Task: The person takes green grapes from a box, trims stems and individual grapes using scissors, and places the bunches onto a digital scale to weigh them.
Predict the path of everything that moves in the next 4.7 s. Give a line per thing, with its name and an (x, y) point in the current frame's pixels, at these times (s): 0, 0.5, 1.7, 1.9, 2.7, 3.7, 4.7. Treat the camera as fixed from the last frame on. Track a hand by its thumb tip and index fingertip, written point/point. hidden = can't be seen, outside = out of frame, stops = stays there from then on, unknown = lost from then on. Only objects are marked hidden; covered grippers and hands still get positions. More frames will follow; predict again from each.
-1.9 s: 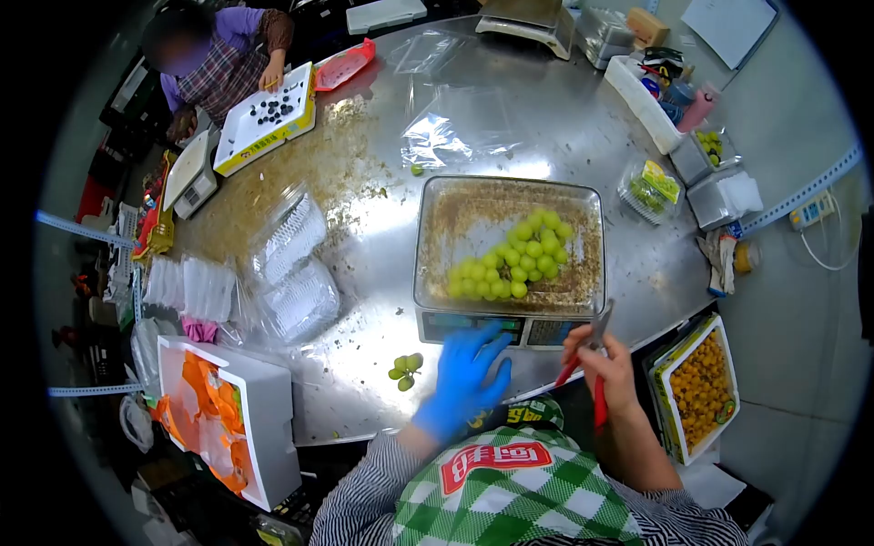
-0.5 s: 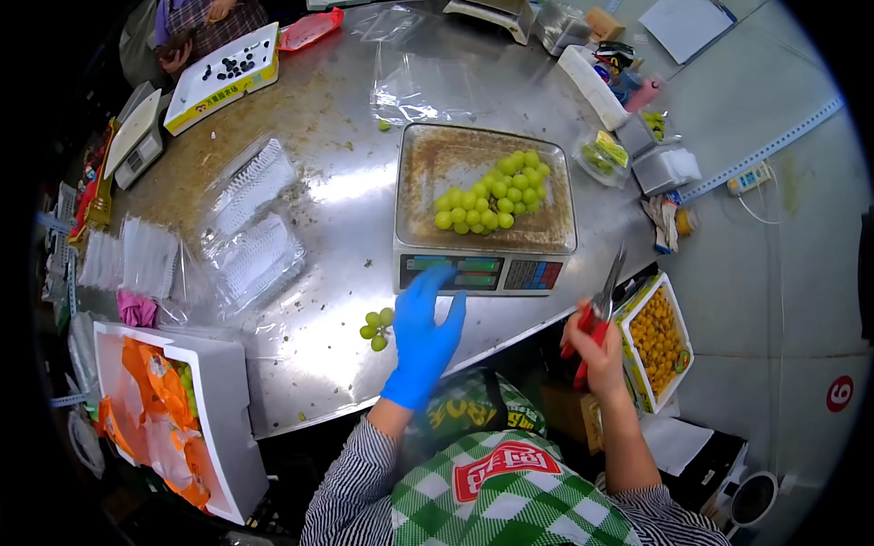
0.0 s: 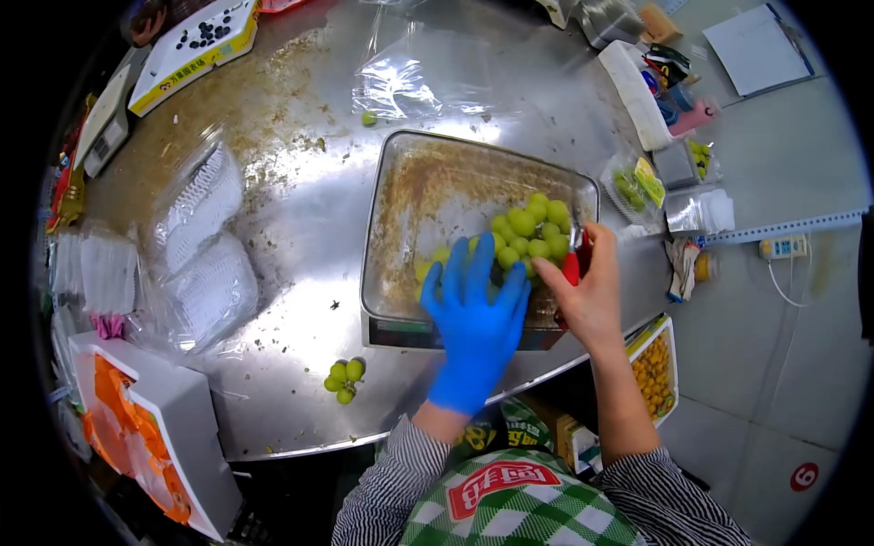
red-handled scissors: (575, 248) (579, 243) (578, 246) (579, 246) (577, 245) (581, 244) (613, 246)
large bunch of green grapes: (508, 243) (508, 243) (518, 246) (518, 246) (516, 247) (515, 243) (528, 249)
left hand: (518, 289)/(518, 266) (521, 282)/(523, 266) (529, 288)/(530, 263) (526, 298)/(533, 280) (522, 289)/(529, 275) (528, 289)/(533, 261) (512, 236)/(520, 201)
right hand: (539, 264)/(577, 228) (544, 260)/(574, 226) (548, 269)/(583, 230) (549, 267)/(585, 226) (544, 266)/(583, 226) (552, 265)/(585, 223) (635, 279)/(633, 225)

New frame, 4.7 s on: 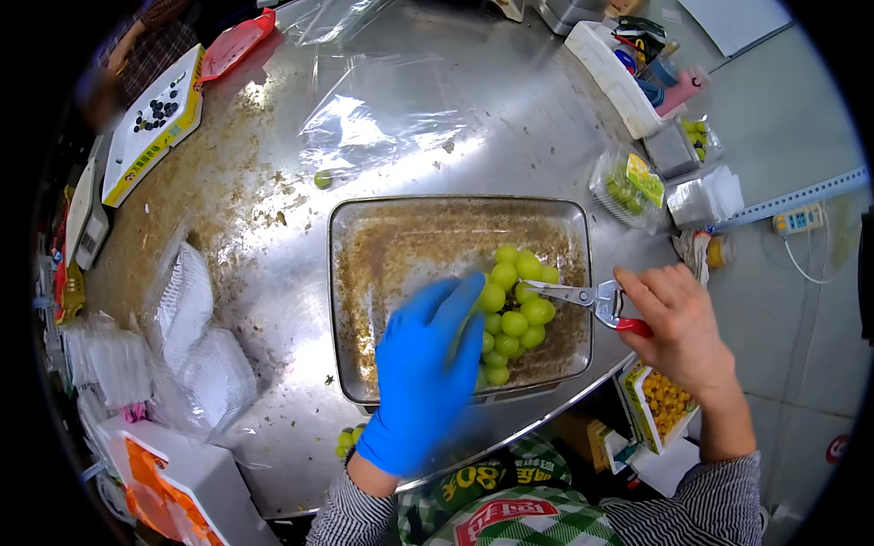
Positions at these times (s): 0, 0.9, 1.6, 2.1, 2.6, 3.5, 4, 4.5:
red-handled scissors: (601, 300) (558, 265) (561, 263) (548, 261) (544, 260) (564, 260) (561, 259) (573, 258)
left hand: (473, 322)/(475, 281) (493, 319)/(495, 281) stops
right hand: (632, 331)/(623, 275) (619, 250)/(610, 240) (610, 240)/(603, 232) (615, 220)/(608, 214) (610, 219)/(605, 212) (617, 237)/(592, 222) (600, 233)/(592, 219) (630, 235)/(597, 220)

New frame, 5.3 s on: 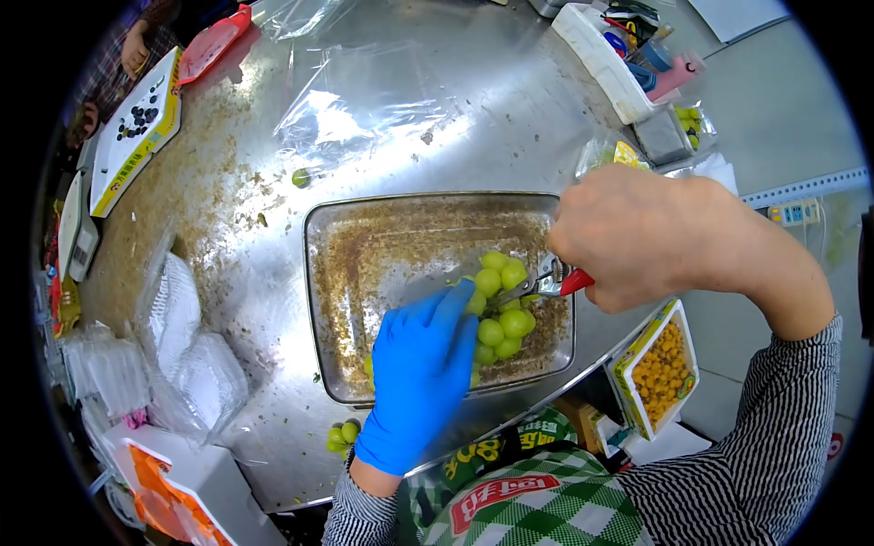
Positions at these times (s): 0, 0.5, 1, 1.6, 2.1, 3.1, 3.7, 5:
red-handled scissors: (549, 281) (569, 293) (650, 243) (641, 299) (622, 397) (602, 371) (589, 326) (601, 367)
large bunch of green grapes: (483, 315) (478, 316) (461, 321) (461, 321) (461, 321) (471, 308) (437, 319) (455, 342)
left hand: (469, 326)/(472, 286) (458, 330)/(459, 293) (457, 341)/(456, 304) (304, 372)/(285, 341) (241, 480)/(222, 457) (491, 383)/(466, 265) (468, 367)/(457, 291) (485, 416)/(453, 304)
right hand: (607, 276)/(600, 255) (624, 292)/(618, 275) (658, 270)/(653, 238) (636, 313)/(617, 295) (624, 406)/(596, 387) (602, 384)/(571, 367) (589, 345)/(556, 328) (618, 398)/(635, 379)

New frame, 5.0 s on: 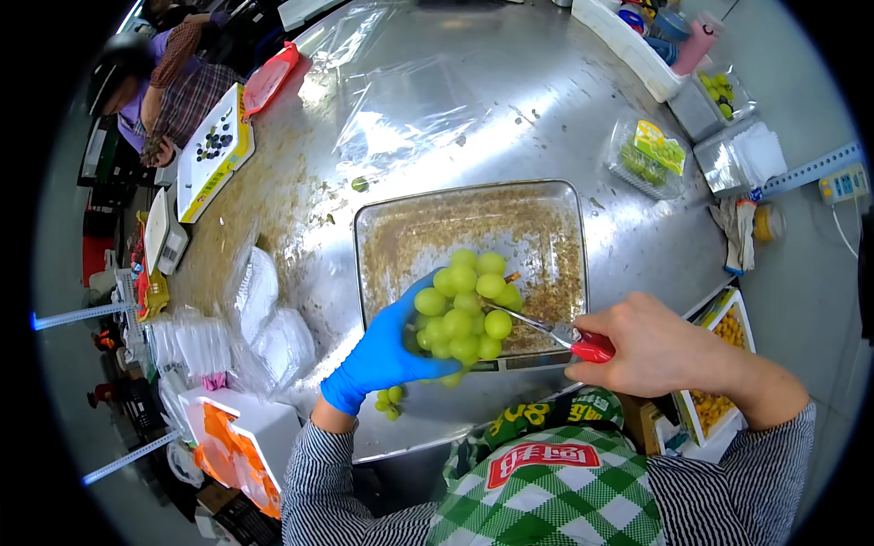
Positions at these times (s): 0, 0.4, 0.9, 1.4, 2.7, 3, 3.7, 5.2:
red-handled scissors: (567, 336) (553, 314) (540, 289) (546, 282) (556, 306) (547, 301) (534, 289) (547, 297)
large bunch of green grapes: (464, 311) (458, 296) (454, 292) (465, 291) (465, 298) (459, 295) hidden (462, 312)
left hand: (458, 366)/(446, 275) (464, 349)/(439, 258) (459, 335)/(436, 262) (476, 334)/(448, 260) (476, 346)/(452, 273) (476, 343)/(451, 273) unknown
right hand: (578, 368)/(611, 356) (573, 339)/(588, 329) (571, 305)/(568, 282) (568, 297)/(567, 279) (569, 326)/(587, 327) (570, 324)/(579, 322) (559, 309)/(563, 292) (568, 313)/(574, 294)

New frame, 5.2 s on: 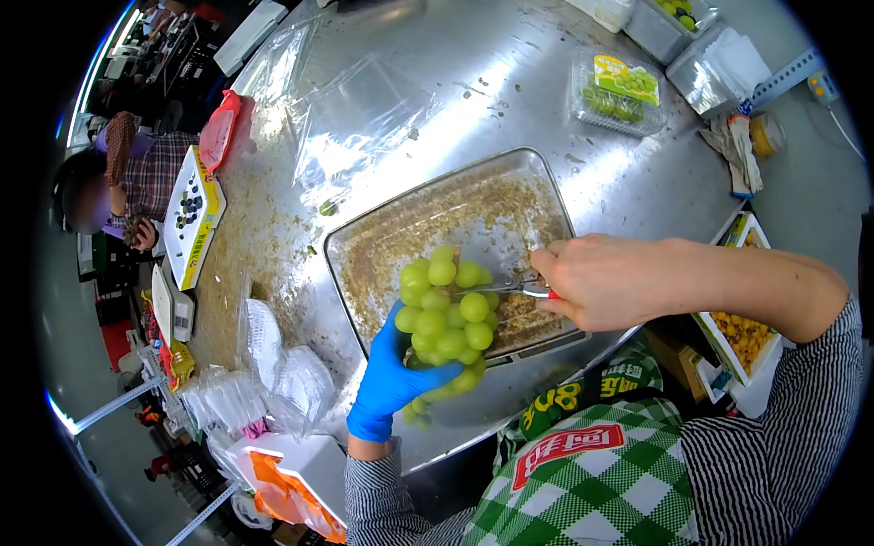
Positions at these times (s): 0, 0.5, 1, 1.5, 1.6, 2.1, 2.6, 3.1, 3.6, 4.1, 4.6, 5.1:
red-handled scissors: (530, 288) (541, 284) (570, 226) (430, 210) (436, 205) (511, 198) (517, 199) (554, 369) (489, 451) (467, 487) (457, 487) (462, 472)
large bunch of green grapes: (447, 321) (447, 331) (403, 346) (381, 333) (387, 331) (410, 316) (419, 317) stops
small sprig of green grapes: hidden (435, 232) (435, 232) (423, 237) (426, 235) (475, 235) (483, 233) (519, 387) (473, 464) (419, 457) (411, 463) (422, 462)
left hand: (460, 366)/(431, 299) (457, 367)/(435, 299) (400, 386)/(381, 321) (373, 344)/(366, 309) (379, 336)/(371, 302) (403, 336)/(377, 306) (367, 418)/(358, 390) (419, 463)/(421, 439) (464, 472)/(475, 451) (417, 474)/(415, 450) (416, 479)/(402, 457) (426, 475)/(411, 454)
right hand: (556, 302)/(560, 276) (571, 296)/(572, 275) (559, 258)/(566, 233) (440, 236)/(444, 207) (442, 233)/(443, 205) (506, 235)/(500, 201) (502, 224)/(502, 200) (521, 386)/(512, 365) (481, 469)/(482, 455) (465, 501)/(473, 485) (452, 497)/(477, 498) (459, 484)/(483, 483)

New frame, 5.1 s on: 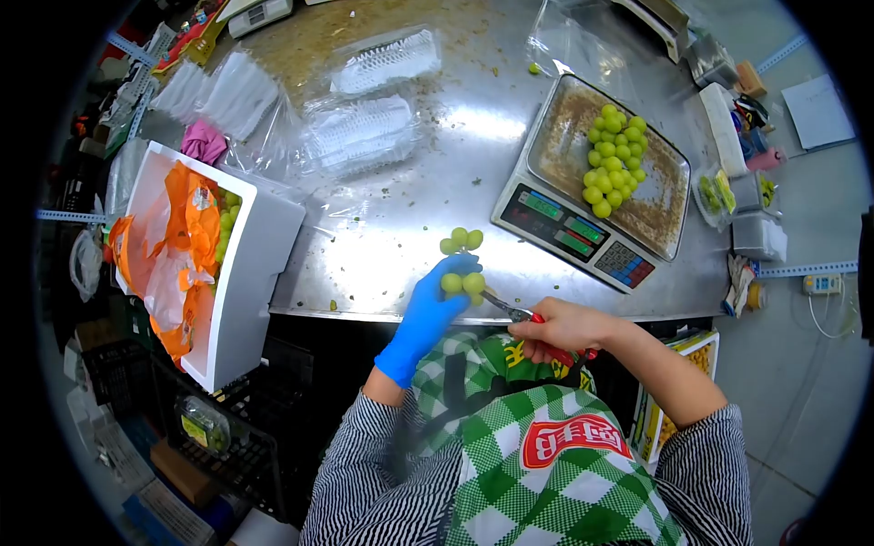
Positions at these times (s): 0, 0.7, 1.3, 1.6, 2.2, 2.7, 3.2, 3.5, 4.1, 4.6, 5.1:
red-handled scissors: (522, 317) (512, 306) (509, 252) (490, 231) (509, 237) (516, 259) (528, 246) (531, 240) (522, 251) (494, 287) (492, 275)
small sprig of green grapes: (464, 285) (457, 280) (426, 246) (447, 244) (452, 241) (456, 252) (469, 256) (468, 255) (453, 256) (426, 245) (439, 257)
left hand: (464, 301)/(473, 262) (459, 289)/(465, 252) (422, 247)/(436, 232) (445, 253)/(451, 232) (447, 247)/(455, 217) (433, 235)/(461, 218) (456, 236)/(472, 227) (453, 232)/(470, 228) (438, 235)/(458, 223) (402, 231)/(423, 220) (424, 243)/(440, 229)
right hand: (511, 328)/(523, 349) (501, 314)/(525, 330) (488, 269)/(498, 275) (471, 248)/(474, 247) (484, 249)/(486, 241) (488, 272)/(494, 255) (506, 260)/(499, 249) (515, 258)/(505, 249) (505, 265)/(496, 257) (481, 303)/(486, 290) (477, 287)/(485, 283)

